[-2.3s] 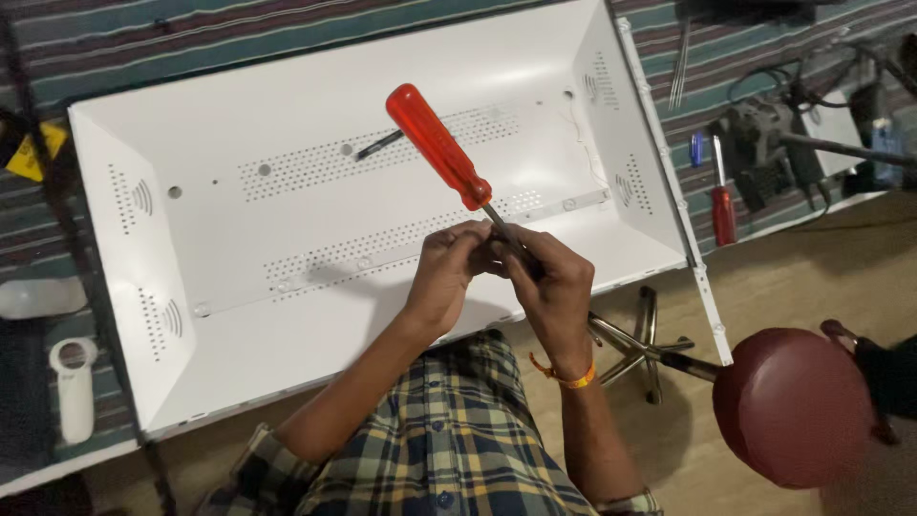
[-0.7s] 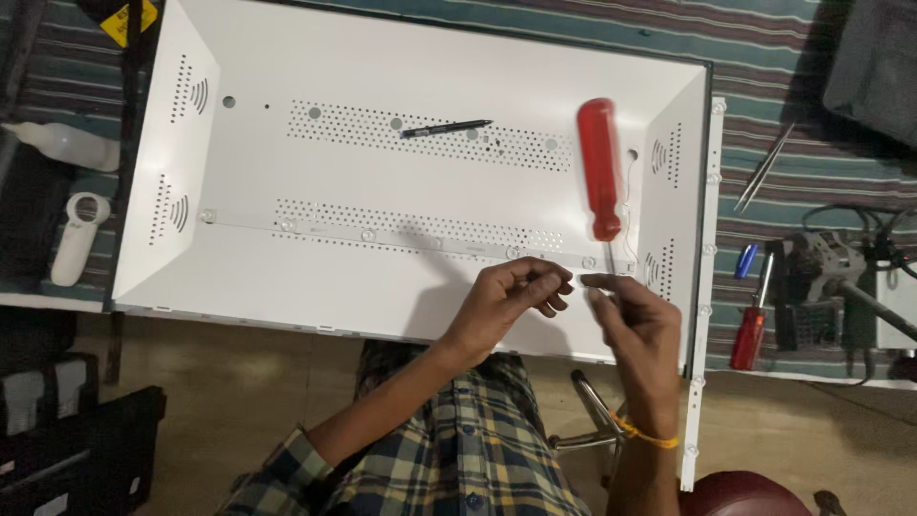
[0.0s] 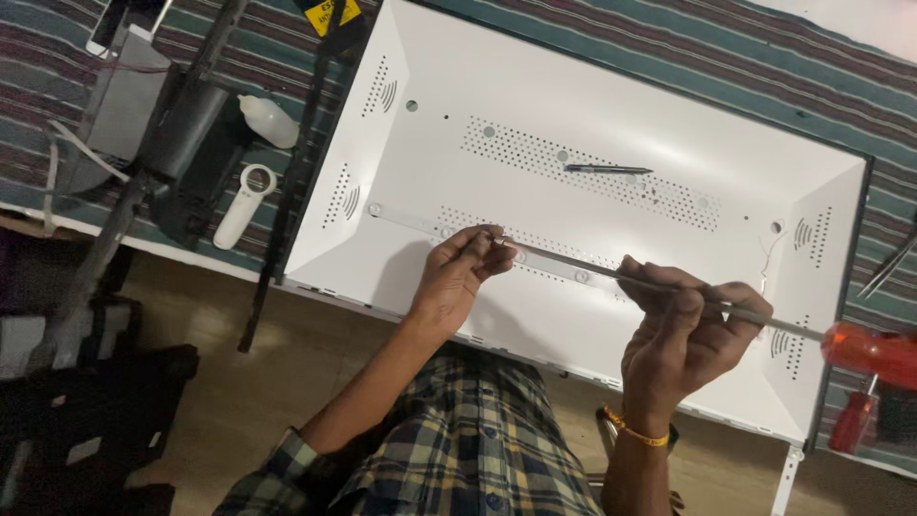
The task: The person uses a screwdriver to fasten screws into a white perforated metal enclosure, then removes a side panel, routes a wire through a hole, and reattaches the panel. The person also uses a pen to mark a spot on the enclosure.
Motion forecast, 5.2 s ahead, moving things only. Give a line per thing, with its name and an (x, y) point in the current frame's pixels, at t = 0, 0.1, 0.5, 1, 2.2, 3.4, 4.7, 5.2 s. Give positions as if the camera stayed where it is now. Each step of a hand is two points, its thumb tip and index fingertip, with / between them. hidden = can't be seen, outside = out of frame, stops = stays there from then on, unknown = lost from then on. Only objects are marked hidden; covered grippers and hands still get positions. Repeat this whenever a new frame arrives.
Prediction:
long red-handled screwdriver: (802, 333) (750, 329) (633, 308) (535, 312) (528, 247) (443, 181) (433, 194) (406, 197)
left hand: (482, 238)/(497, 234) (460, 230)/(472, 227) (397, 204)/(415, 206) (357, 187)/(372, 192) (335, 207)/(343, 197) (320, 194)/(331, 191) (320, 199)/(331, 197) (195, 165)/(199, 152)
right hand: (692, 289)/(707, 292) (646, 277)/(668, 281) (549, 257)/(566, 263) (458, 254)/(480, 259) (447, 219)/(463, 221) (380, 183)/(382, 175) (357, 186)/(375, 179) (370, 200)/(394, 121)

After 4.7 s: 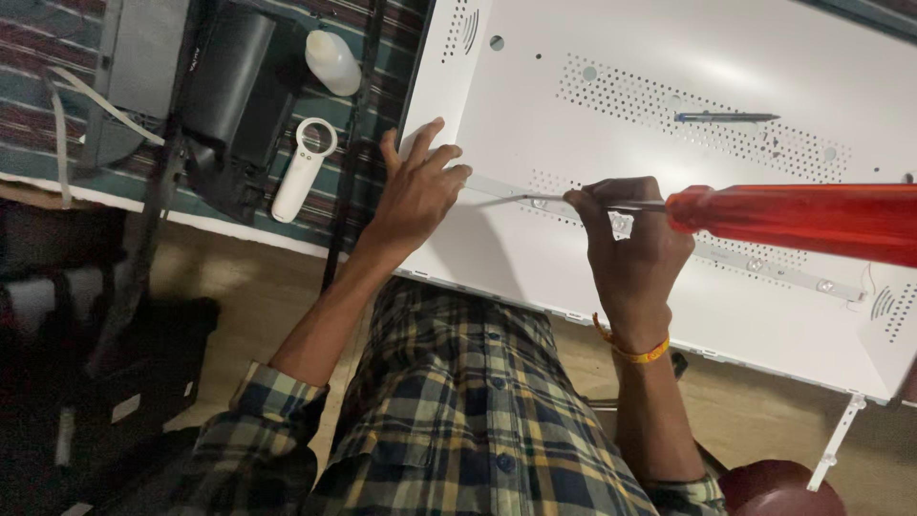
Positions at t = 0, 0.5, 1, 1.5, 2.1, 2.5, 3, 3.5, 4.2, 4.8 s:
long red-handled screwdriver: (688, 209) (692, 225) (690, 210) (744, 194) (772, 249) (798, 251) (786, 293) (818, 283) (819, 289) (820, 295)
left hand: (457, 183)/(466, 178) (344, 156)/(332, 135) (374, 250)/(406, 228) (510, 222)/(507, 203) (503, 222)/(500, 200) (493, 225)/(487, 201) (475, 243)/(467, 219) (466, 255)/(458, 233) (434, 249)/(459, 231) (453, 265)/(474, 240)
right hand: (570, 191)/(599, 184) (609, 215)/(700, 137) (755, 215)/(799, 164) (764, 223)/(801, 184) (810, 246)/(848, 212) (831, 256)/(871, 224) (833, 269)/(873, 236) (849, 263)/(891, 227) (864, 255)/(906, 218) (870, 254)/(907, 216)

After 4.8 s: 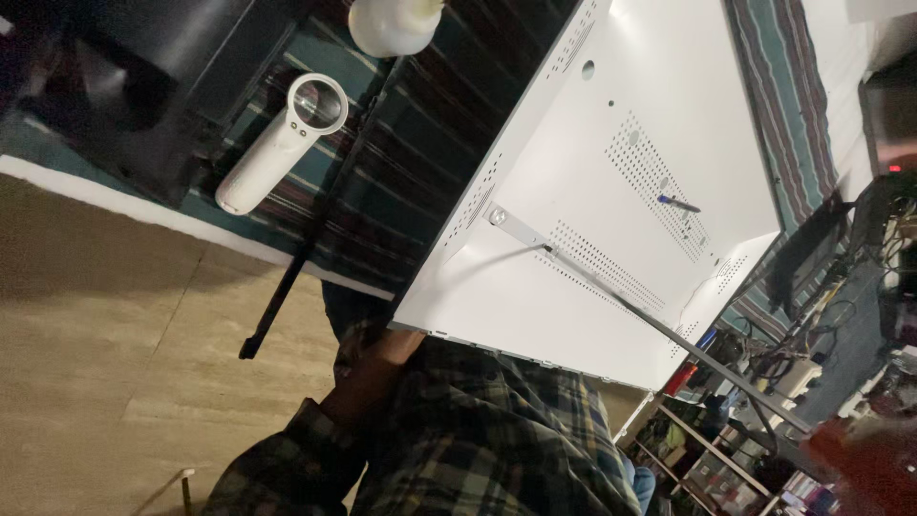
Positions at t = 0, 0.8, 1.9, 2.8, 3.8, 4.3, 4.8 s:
long red-handled screwdriver: (767, 401) (753, 402) (763, 397) (769, 384) (753, 380) (813, 440) (825, 456)
left hand: (439, 290)/(453, 258) (433, 283)/(448, 266) (425, 280)/(428, 265) (436, 283)/(435, 259) (418, 284)/(421, 267) (442, 242)/(441, 225) (436, 236)/(433, 219)
right hand: (813, 387)/(838, 365) (810, 400)/(836, 377) (816, 388)/(842, 365) (810, 378)/(834, 353) (800, 376)/outside (825, 395)/outside (821, 418)/outside

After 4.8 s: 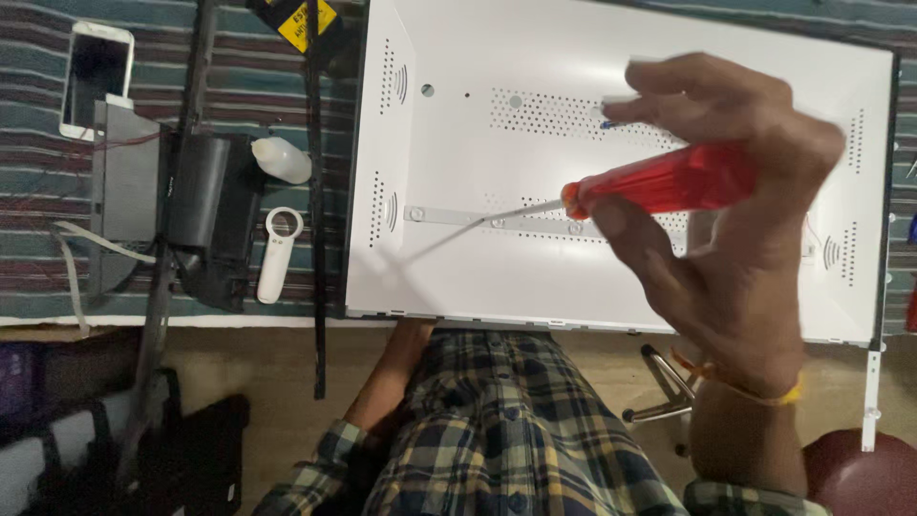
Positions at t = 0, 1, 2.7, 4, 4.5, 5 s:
long red-handled screwdriver: (585, 198) (590, 198) (843, 256) outside outside outside
left hand: (458, 257)/(455, 246) (460, 256)/(456, 248) (416, 297)/(437, 305) (692, 253)/(693, 242) (703, 260)/(702, 243) (763, 276)/(768, 254)
right hand: (600, 168)/(695, 87) (601, 194)/(725, 72) (916, 336)/outside outside outside (861, 272)/(879, 261)

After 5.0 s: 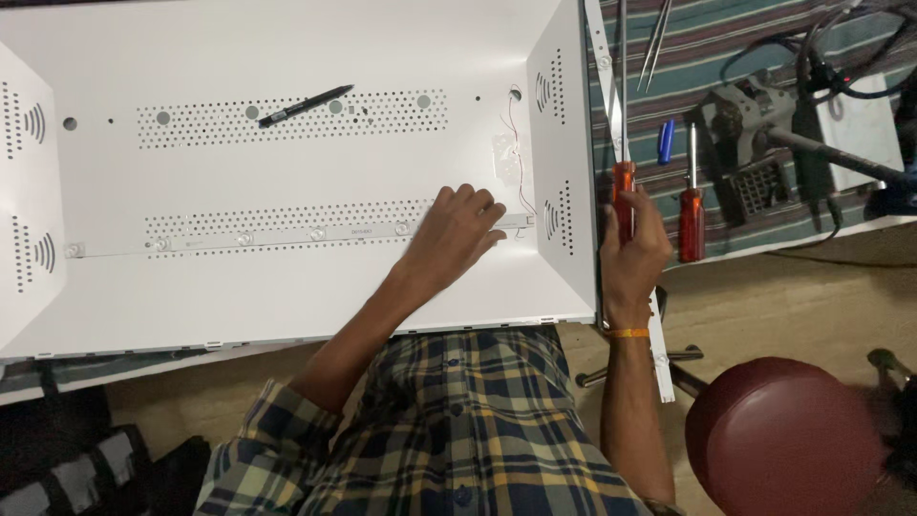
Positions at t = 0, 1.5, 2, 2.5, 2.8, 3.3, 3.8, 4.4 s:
long red-handled screwdriver: (623, 143) (595, 134) stops
thin red and white wire: (519, 155) (519, 155) (519, 155) (519, 155) (519, 155) (519, 155) (519, 155) (507, 140)
left hand: (497, 237)/(496, 212) (501, 248)/(494, 232) (511, 240)/(506, 225) (497, 232)/(492, 223) (491, 218)/(484, 211) (459, 240)/(454, 234) (489, 237)/(489, 219) (489, 238)/(498, 212)
right hand: (614, 208)/(627, 192) (532, 223)/(535, 220) (525, 228)/(524, 215) (572, 196)/(574, 180) (558, 207)/(573, 184) (565, 197)/(575, 182) (516, 214)/(535, 204) (518, 181)/(519, 194)

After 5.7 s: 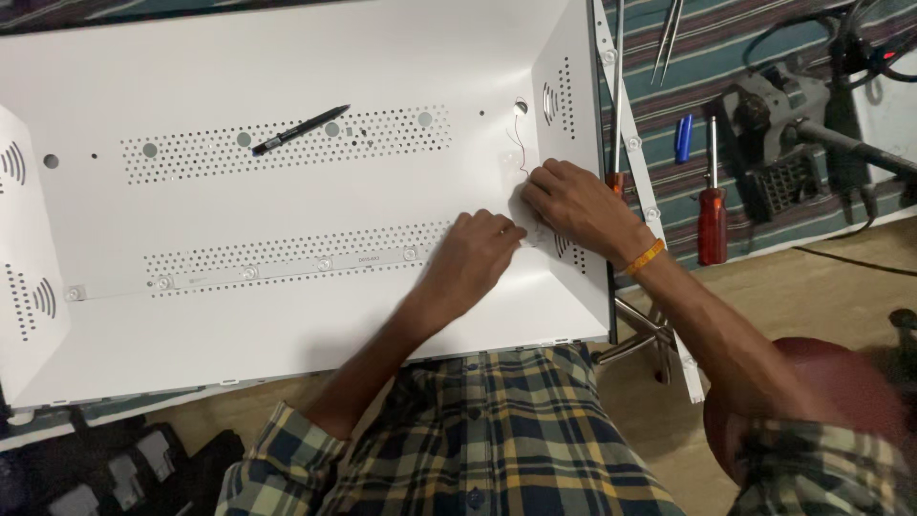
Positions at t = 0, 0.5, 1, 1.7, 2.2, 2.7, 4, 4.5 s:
white perforated enclosure: (298, 195) (298, 195) (298, 195) (298, 195) (298, 195) (298, 195) (338, 183) (339, 176)
piece of clear tape: (516, 172) (518, 165) (524, 154) (528, 130) (526, 108) outside hidden hidden
left hand: (515, 251)/(521, 229) (532, 275)/(533, 234) (534, 276)/(537, 237) (535, 277)/(537, 237) (537, 277)/(537, 235) (538, 280)/(536, 237) (64, 348)/(22, 350) (94, 338)/(69, 343)
right hand: (537, 207)/(533, 192) (534, 202)/(539, 181) (535, 165)/(546, 162) (539, 118)/(548, 119) (544, 86)/(551, 92) outside (627, 139)/(631, 115) (567, 86)/(572, 58)

